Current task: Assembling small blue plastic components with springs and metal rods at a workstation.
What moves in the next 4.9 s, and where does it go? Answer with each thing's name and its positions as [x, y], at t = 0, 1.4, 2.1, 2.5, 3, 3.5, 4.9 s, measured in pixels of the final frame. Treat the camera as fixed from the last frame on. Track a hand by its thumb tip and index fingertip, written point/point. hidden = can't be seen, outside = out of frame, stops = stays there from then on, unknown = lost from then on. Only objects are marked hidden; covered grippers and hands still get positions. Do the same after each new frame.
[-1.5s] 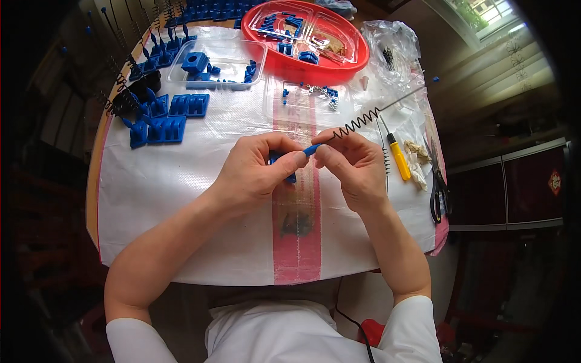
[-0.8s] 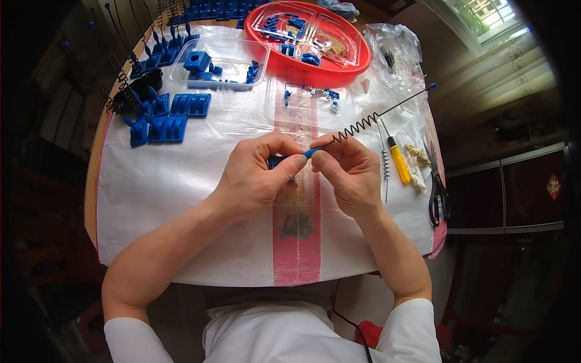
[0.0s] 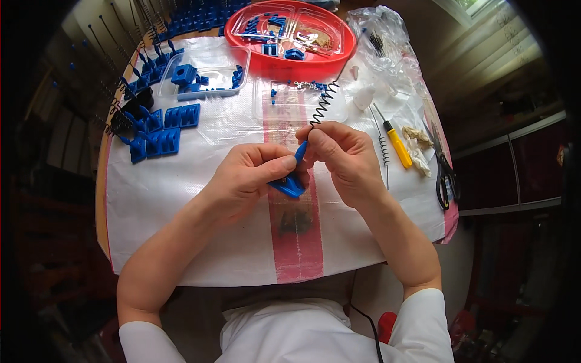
black coiled antenna with blue plastic base: [324, 103] [309, 105] [308, 105] [306, 104] [305, 104] [322, 103] [231, 87]
right hand: [313, 135]/[299, 136] [305, 158]/[294, 139] [308, 157]/[294, 140] [304, 160]/[294, 141] [305, 158]/[293, 140] [312, 145]/[298, 139] [295, 153]/[291, 130]

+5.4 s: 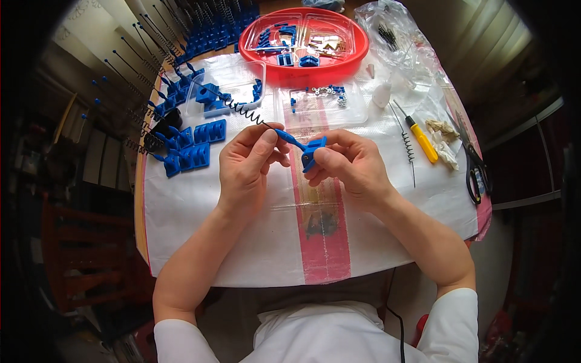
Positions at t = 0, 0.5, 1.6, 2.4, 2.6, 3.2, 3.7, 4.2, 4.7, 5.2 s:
black coiled antenna with blue plastic base: [243, 111] [247, 113] [258, 126] [263, 123] [265, 124] [275, 113] [275, 117] [270, 118] [275, 121] [271, 115]
left hand: [268, 133]/[281, 126] [273, 137]/[281, 132] [298, 158]/[298, 147] [302, 157]/[301, 147] [302, 156]/[301, 147] [296, 146]/[303, 145] [296, 148]/[304, 149] [299, 153]/[303, 147] [305, 157]/[306, 150] [292, 153]/[300, 148]
right hand: [318, 152]/[309, 145] [313, 155]/[304, 147] [311, 163]/[307, 165] [312, 162]/[308, 163] [312, 161]/[307, 164] [317, 159]/[303, 165] [315, 161]/[304, 166] [311, 163]/[309, 165] [312, 163]/[311, 162] [307, 168]/[305, 167]

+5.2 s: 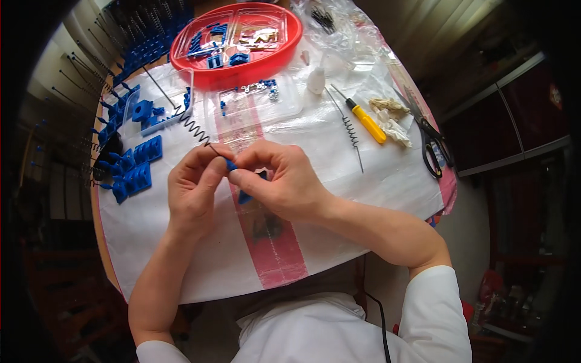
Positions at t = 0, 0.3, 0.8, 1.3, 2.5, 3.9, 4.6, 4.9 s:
black coiled antenna with blue plastic base: [192, 126] [180, 122] [203, 124] [214, 121] [206, 124] [216, 121] [211, 118] [210, 117]
yellow-handled screwdriver: [365, 120] [365, 120] [365, 120] [356, 110] hidden [377, 115] stops
left hand: [219, 162]/[227, 154] [199, 152]/[213, 149] [211, 157]/[225, 151] [226, 158]/[240, 157] [220, 155]/[233, 154] [224, 161]/[237, 154] [224, 154]/[235, 149] [225, 154]/[237, 149]
right hand: [236, 175]/[237, 173] [253, 143]/[263, 145] [245, 197]/[266, 191] [360, 121]/[362, 117] [305, 118]/[301, 113] [287, 126]/[287, 125] [240, 159]/[245, 159] [240, 158]/[244, 159]

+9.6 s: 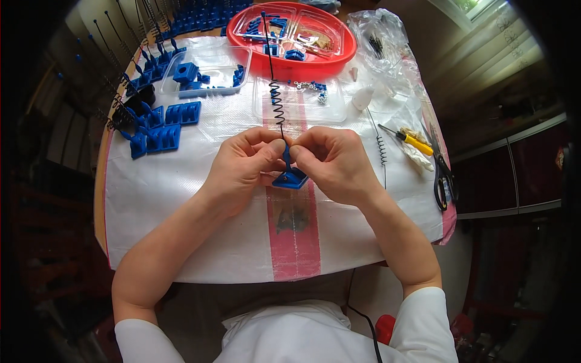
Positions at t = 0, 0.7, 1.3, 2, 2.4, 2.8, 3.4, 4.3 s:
black coiled antenna with blue plastic base: [277, 103] [276, 103] [275, 100] [286, 98] [289, 99] [295, 100] [309, 103] [327, 102]
left hand: [281, 142]/[290, 141] [279, 141]/[288, 140] [277, 138]/[287, 137] [282, 149]/[291, 134] [288, 154]/[293, 133] [286, 154]/[291, 132] [287, 152]/[287, 133] [277, 142]/[295, 155]
right hand: [297, 150]/[295, 152] [298, 151]/[297, 152] [296, 147]/[294, 150] [299, 146]/[295, 147] [298, 145]/[296, 148] [302, 146]/[299, 147] [300, 133]/[296, 139] [309, 132]/[299, 129]

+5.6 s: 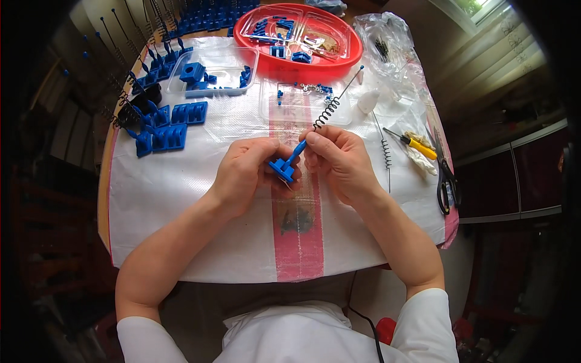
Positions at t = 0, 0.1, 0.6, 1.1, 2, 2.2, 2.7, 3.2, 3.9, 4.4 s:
black coiled antenna with blue plastic base: [326, 113] [326, 113] [327, 112] [332, 114] [338, 104] [332, 104] [310, 104] [331, 110] [333, 116] [338, 117]
left hand: [276, 139]/[293, 159] [279, 142]/[294, 160] [292, 155]/[297, 160] [292, 155]/[298, 160] [304, 170]/[305, 153] [303, 164]/[305, 156] [296, 156]/[306, 164] [293, 153]/[299, 158] [290, 153]/[294, 156] [290, 150]/[296, 153]

